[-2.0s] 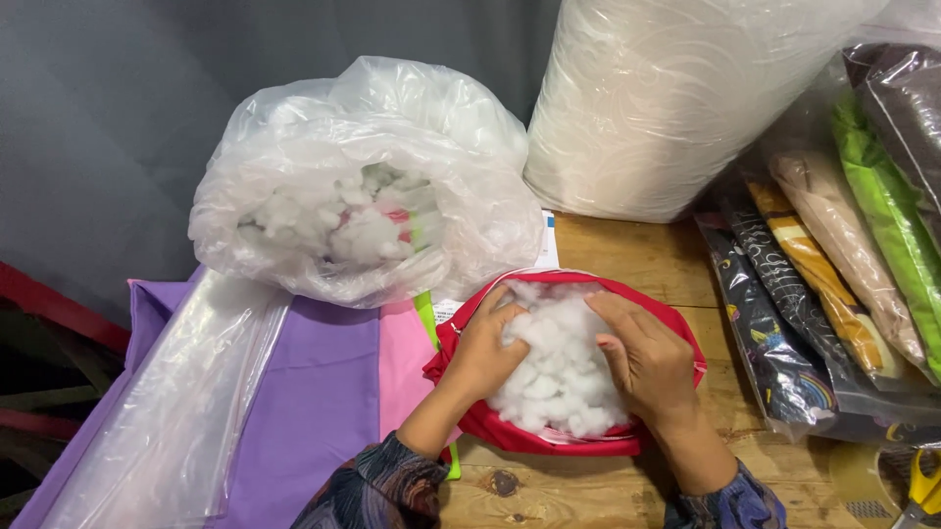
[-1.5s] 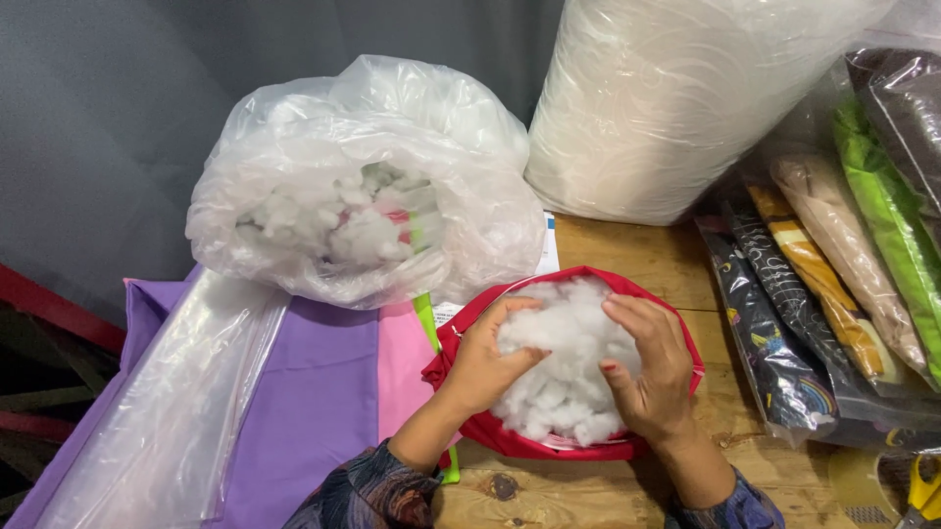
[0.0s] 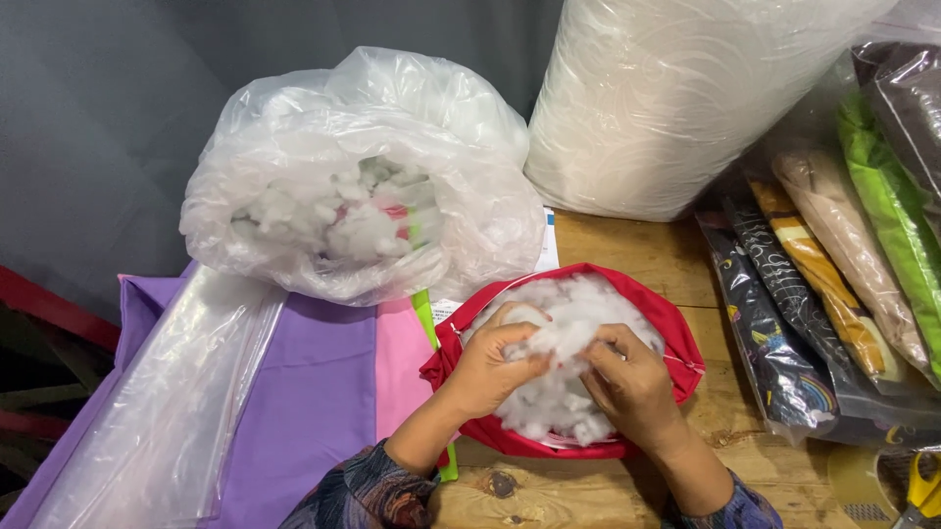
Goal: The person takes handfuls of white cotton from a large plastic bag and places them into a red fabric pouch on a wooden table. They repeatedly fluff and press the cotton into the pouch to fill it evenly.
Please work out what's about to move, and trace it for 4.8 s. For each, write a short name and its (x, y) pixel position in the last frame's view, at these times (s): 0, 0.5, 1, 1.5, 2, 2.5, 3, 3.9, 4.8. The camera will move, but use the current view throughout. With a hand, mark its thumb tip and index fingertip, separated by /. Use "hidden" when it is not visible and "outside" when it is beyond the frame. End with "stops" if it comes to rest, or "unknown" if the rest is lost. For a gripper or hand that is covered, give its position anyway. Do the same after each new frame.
left hand: (555, 358)/(558, 344) (526, 326)/(520, 323) (551, 354)/(556, 335) (516, 336)/(513, 303) (539, 359)/(548, 324) (518, 341)/(522, 286) (525, 349)/(534, 290) (500, 330)/(510, 273) (499, 308)/(517, 298)
right hand: (594, 361)/(585, 353) (678, 307)/(677, 298) (609, 349)/(599, 335) (636, 337)/(619, 286) (613, 348)/(603, 337) (602, 333)/(594, 303) (583, 354)/(595, 300) (591, 345)/(580, 334) (606, 334)/(591, 306)

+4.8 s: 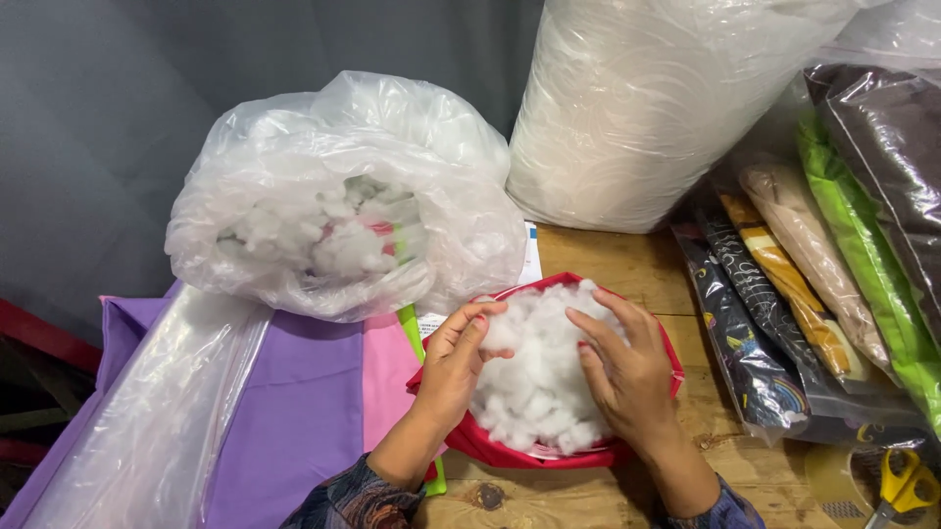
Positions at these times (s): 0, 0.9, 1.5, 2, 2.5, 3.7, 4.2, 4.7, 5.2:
white cotton stuffing: (538, 366) (550, 359) (557, 366) (548, 377) (555, 369) (542, 363) (544, 364) (544, 361) (510, 380)
left hand: (484, 319)/(501, 309) (545, 383)/(539, 318) (491, 328)/(501, 321) (534, 377)/(534, 337) (538, 361)/(536, 328) (520, 416)/(548, 311) (494, 353)/(532, 322) (547, 384)/(543, 318) (467, 322)/(458, 263)
right hand: (587, 342)/(572, 315) (569, 357)/(565, 347) (636, 326)/(633, 315) (540, 389)/(552, 341) (561, 365)/(566, 309) (576, 417)/(553, 337) (576, 382)/(561, 340) (555, 378)/(543, 324) (530, 363)/(509, 319)

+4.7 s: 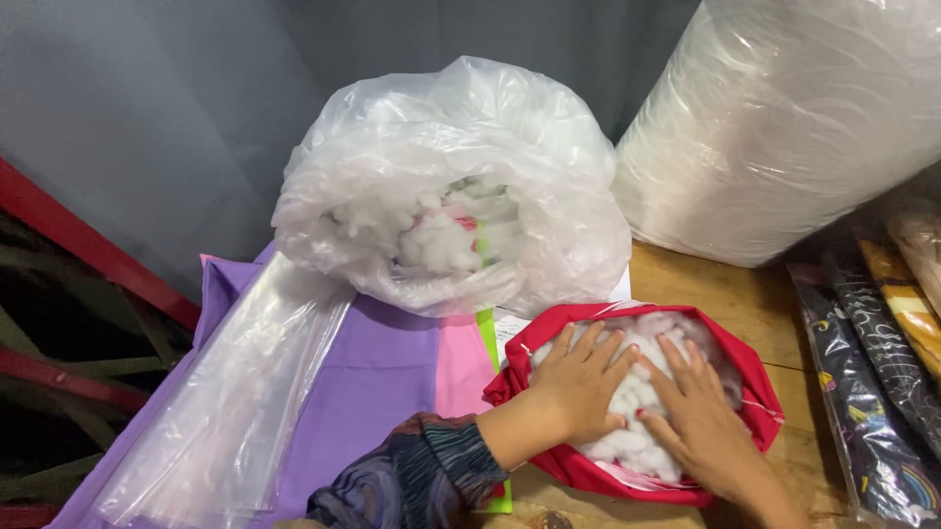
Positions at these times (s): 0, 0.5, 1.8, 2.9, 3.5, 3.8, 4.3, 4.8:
white cotton stuffing: (635, 397) (618, 423) (618, 423) (648, 401) (642, 403) (636, 399) (651, 397) (652, 401)
handful of white cotton: (438, 242) (438, 242) (649, 348) (761, 399) (637, 349) (644, 350) (772, 377) hidden
left hand: (632, 421)/(635, 348) (568, 347)/(561, 279) (626, 402)/(647, 319) (594, 342)/(600, 337) (652, 386)/(662, 350) (622, 333)/(630, 334) (582, 303)/(573, 271) (623, 356)/(632, 370)
right hand: (640, 415)/(635, 355) (638, 406)/(623, 354) (686, 354)/(688, 340) (810, 363)/(806, 362) (665, 388)/(664, 371) (682, 382)/(679, 378) (797, 376)/(800, 373) (696, 395)/(705, 375)

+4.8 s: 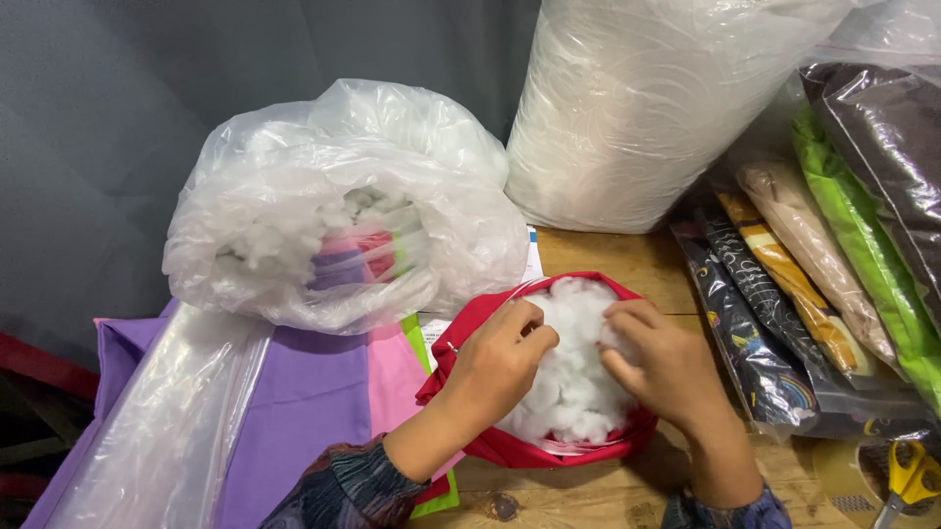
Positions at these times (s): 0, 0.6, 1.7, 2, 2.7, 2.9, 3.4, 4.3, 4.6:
white cotton stuffing: (568, 367) (583, 369) (566, 366) (559, 360) (575, 361) (560, 367) (571, 356) (555, 369) (548, 364)
left hand: (534, 332)/(543, 342) (525, 364)/(539, 339) (511, 297)/(494, 293) (538, 320)/(516, 318) (525, 351)/(535, 267) (530, 377)/(567, 282) (581, 382)/(568, 312) (516, 347)/(526, 323) (544, 410)/(545, 382)
right hand: (604, 354)/(608, 334) (634, 329)/(620, 290) (627, 325)/(625, 317) (568, 356)/(563, 341) (622, 326)/(613, 288) (569, 373)/(567, 324) (577, 362)/(592, 340) (594, 329)/(585, 315) (558, 383)/(547, 347)

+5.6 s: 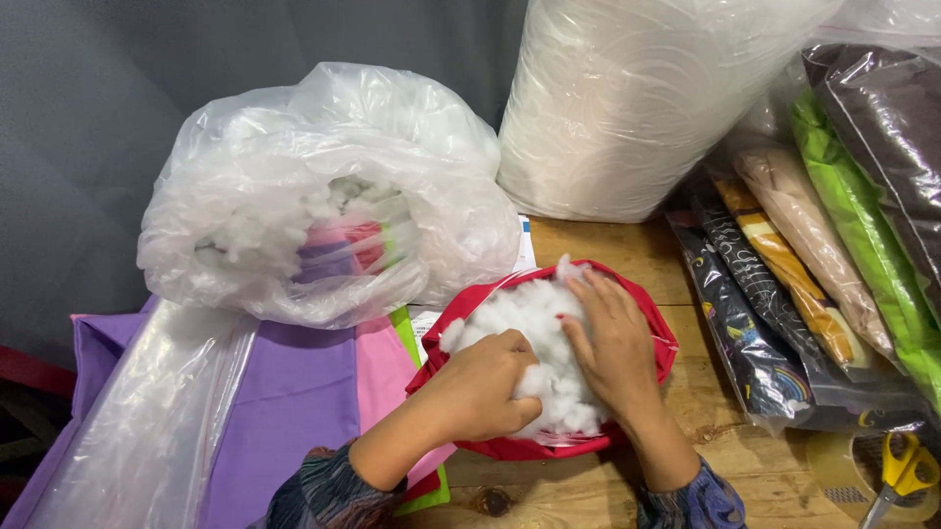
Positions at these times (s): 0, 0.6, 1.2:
left hand: (531, 403)/(512, 397) (517, 368)/(521, 349) (528, 333)/(523, 319)
right hand: (567, 320)/(570, 279) (572, 329)/(570, 281) (575, 342)/(574, 335)

